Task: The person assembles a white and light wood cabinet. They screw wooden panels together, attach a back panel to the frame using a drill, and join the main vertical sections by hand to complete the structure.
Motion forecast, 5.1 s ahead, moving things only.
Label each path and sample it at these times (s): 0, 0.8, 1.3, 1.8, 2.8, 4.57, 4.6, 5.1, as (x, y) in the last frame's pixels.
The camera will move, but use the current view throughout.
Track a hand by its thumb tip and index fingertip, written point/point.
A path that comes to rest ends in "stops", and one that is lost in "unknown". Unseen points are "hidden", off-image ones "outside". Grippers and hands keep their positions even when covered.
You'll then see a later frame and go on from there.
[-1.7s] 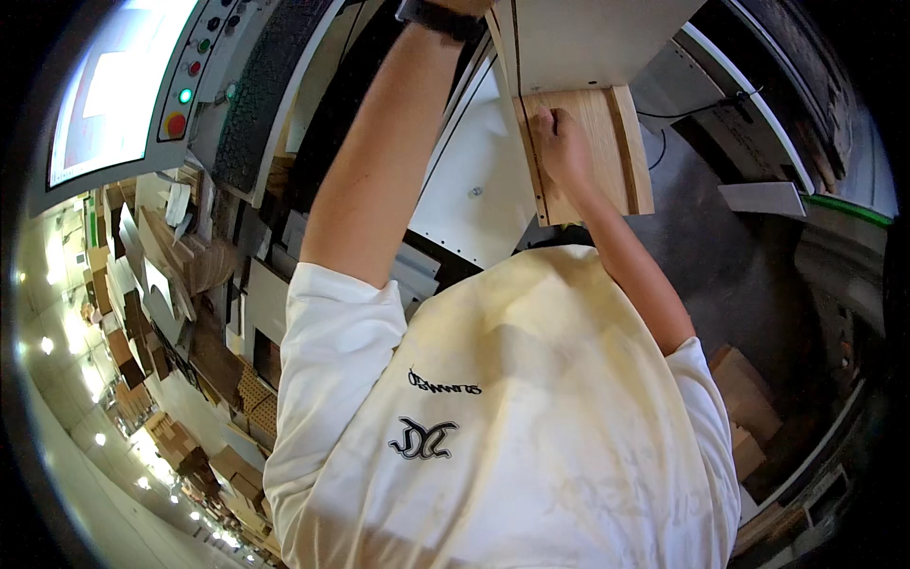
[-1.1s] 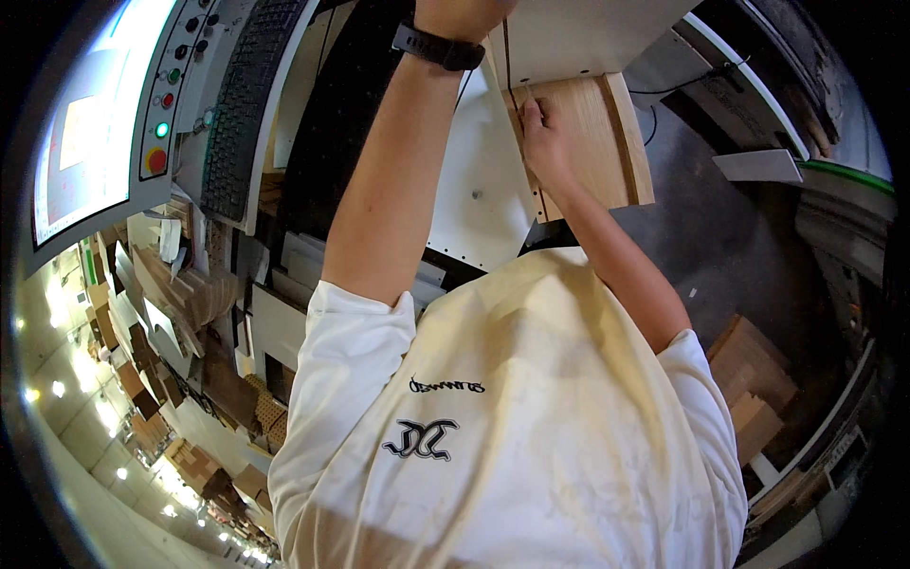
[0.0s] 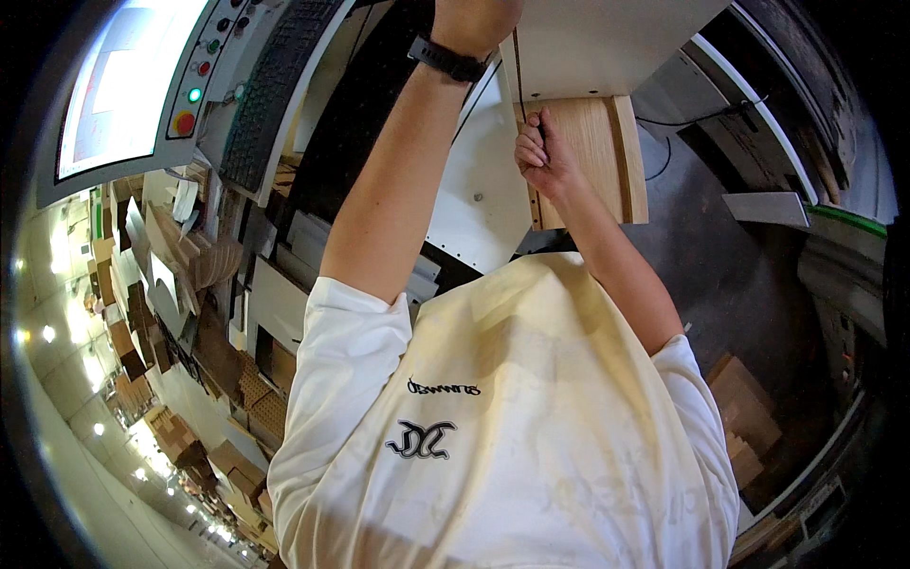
black-handled screwdriver: (542, 131) (751, 102) (640, 180) (631, 195) (577, 196) (587, 122) stops
metal cam lock fitting: (473, 196) (473, 196) (475, 205) (589, 186) (604, 183) (589, 96) stops
left hand: outside (442, 47)/(443, 32) (489, 192)/(480, 187) (583, 192)/(580, 173) (590, 189)/(593, 180) (583, 128)/(605, 136) stops
right hand: (546, 109)/(536, 123) (761, 101)/(739, 80) (632, 164)/(611, 165) (625, 195)/(616, 196) (602, 206)/(602, 177) (609, 100)/(595, 81) (608, 100)/(594, 82) (599, 100)/(589, 92)

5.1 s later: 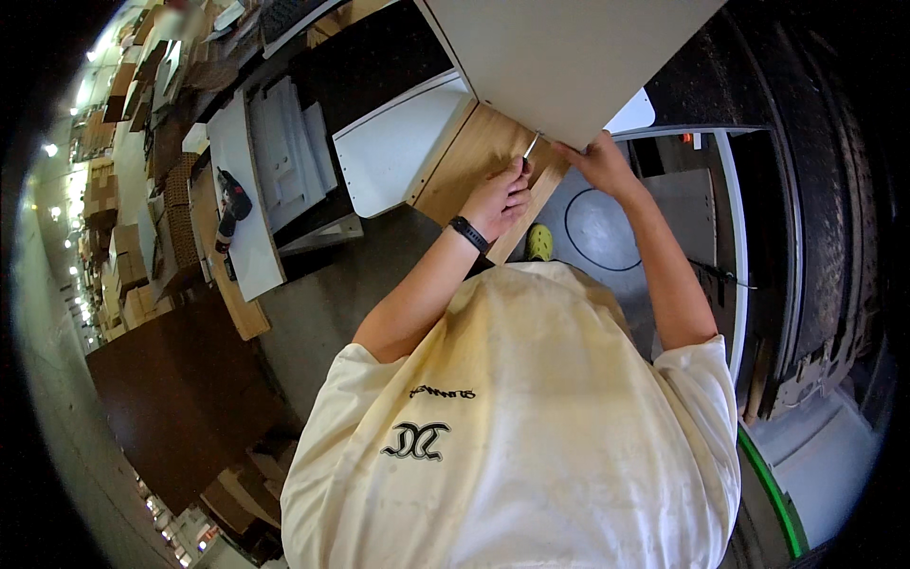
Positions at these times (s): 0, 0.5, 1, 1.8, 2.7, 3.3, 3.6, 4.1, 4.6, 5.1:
black-handled screwdriver: (525, 158) (525, 157) (521, 152) (524, 149) (524, 151) (521, 157) (520, 151) (504, 154) (433, 84) (462, 99)
left hand: (518, 159)/(530, 175) (514, 159)/(523, 170) (526, 153)/(525, 171) (528, 159)/(516, 161) (526, 155)/(530, 167) (519, 148)/(532, 161) (522, 154)/(526, 160) (504, 156)/(504, 160) (446, 79)/(451, 86) (475, 92)/(472, 100)
right hand: (559, 149)/(558, 138) (557, 146)/(556, 134) (555, 145)/(556, 132) (555, 145)/(558, 133) (551, 143)/(553, 131) (560, 149)/(558, 127) (567, 151)/(566, 124) (579, 169)/(603, 136) (551, 187)/(583, 150) (552, 183)/(586, 149)

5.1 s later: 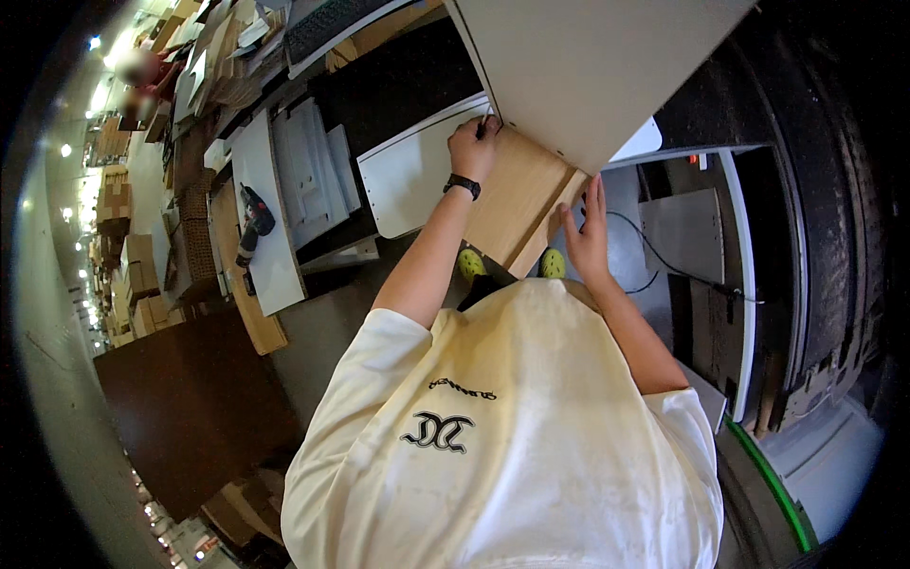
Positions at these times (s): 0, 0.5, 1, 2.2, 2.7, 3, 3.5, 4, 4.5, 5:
black-handled screwdriver: (482, 125) (408, 125) (389, 114) (383, 120) stops
left hand: (494, 119)/(490, 126) (423, 126)/(415, 129) (389, 121)/(391, 115) (437, 288)/(446, 287) (458, 350)/(450, 335) (448, 316)/(440, 308) (451, 288)/(449, 275) (438, 285)/(439, 272) (439, 286)/(441, 272) (434, 275)/(439, 263)
right hand: (567, 206)/(598, 174) (585, 212)/(608, 183) (579, 233)/(602, 217) (587, 341)/(593, 337) (615, 335)/(619, 329) (610, 316)/(613, 308) (591, 365)/(595, 363) (574, 327)/(581, 322) (580, 354)/(583, 350) (578, 330)/(585, 326)

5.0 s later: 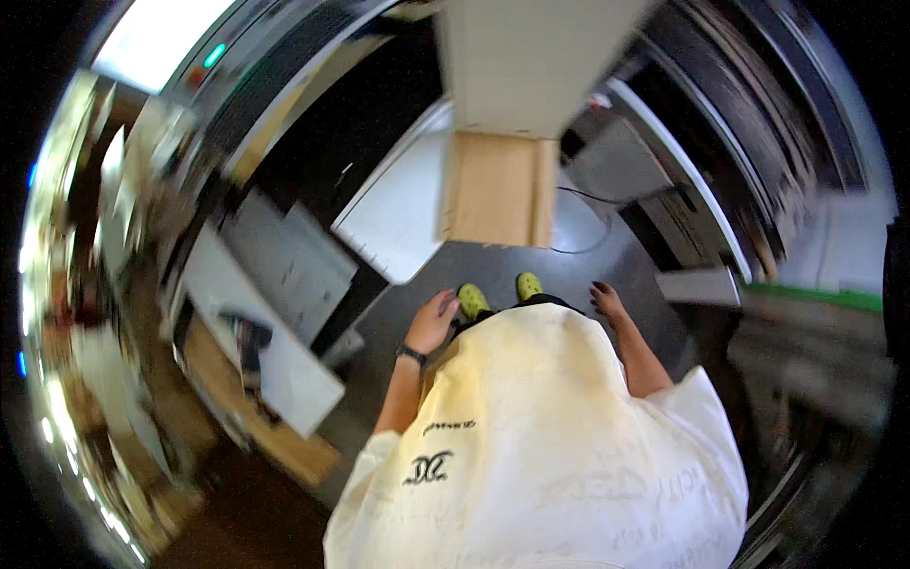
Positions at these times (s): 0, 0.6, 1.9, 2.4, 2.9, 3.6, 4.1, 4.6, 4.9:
light wood panel with drilled holes: (698, 287) (698, 287) (701, 290) (691, 304) (634, 361) (551, 431) (423, 350) (353, 341) (351, 331)
left hand: (456, 304)/(451, 293) (522, 298)/(515, 288) (588, 355)/(572, 358) (568, 374)/(556, 373) (522, 420)/(510, 409) (412, 449)/(415, 439) (378, 463)/(381, 449) (346, 450)/(352, 437) (343, 435)/(345, 436)
right hand: (588, 288)/(590, 283) (631, 325)/(635, 322) (711, 303)/(699, 300) (689, 328)/(686, 330) (679, 364)/(675, 355) (709, 400)/(697, 362) (495, 198)/(486, 168) (361, 179)/(369, 160) (375, 166)/(377, 146)

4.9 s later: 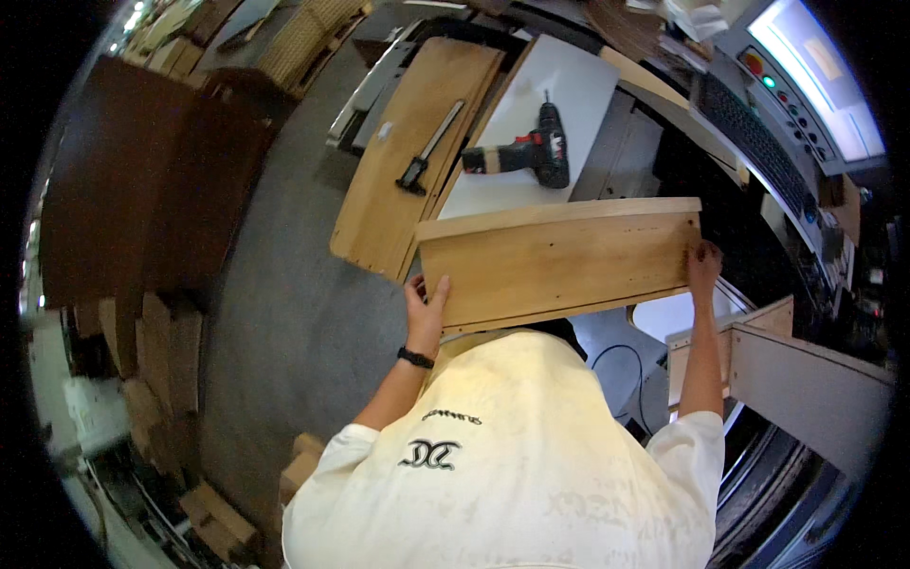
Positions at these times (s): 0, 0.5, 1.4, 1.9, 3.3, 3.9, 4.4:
light wood panel with drilled holes: (560, 262) (549, 248) (524, 278) (515, 283) (496, 290) (503, 282) (537, 276)
left hand: (442, 281)/(427, 275) (406, 267)/(397, 266) (338, 285)/(337, 290) (327, 300)/(317, 308) (307, 314)/(297, 320) (315, 307)/(305, 313) (357, 296)/(344, 302)
right hand: (690, 245)/(701, 239) (736, 203)/(749, 200) (822, 204)/(825, 208) (827, 197)/(829, 195) (831, 186)/(830, 190) (828, 187)/(832, 187) (829, 176)/(831, 173)

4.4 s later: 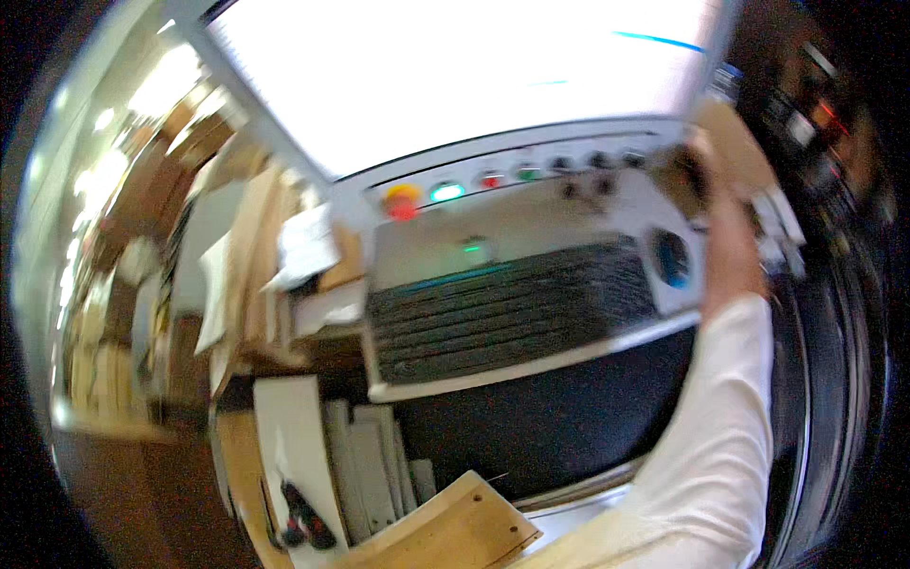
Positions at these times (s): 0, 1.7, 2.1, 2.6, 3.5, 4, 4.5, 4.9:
light wood panel with drilled holes: (441, 532) (437, 533) (430, 532) (425, 541) (414, 550) (409, 534) (399, 562) (399, 562)
metal connector screw: hidden hidden hidden hidden (729, 174) (612, 347) outside outside
metal connector screw: hidden hidden hidden hidden (729, 174) (612, 347) outside outside
right hand: (683, 136)/(683, 128) (684, 154)/(686, 144) (678, 152)/(676, 141) (673, 131)/(678, 136) (731, 167)/(737, 171) (607, 353)/(609, 347) outside outside

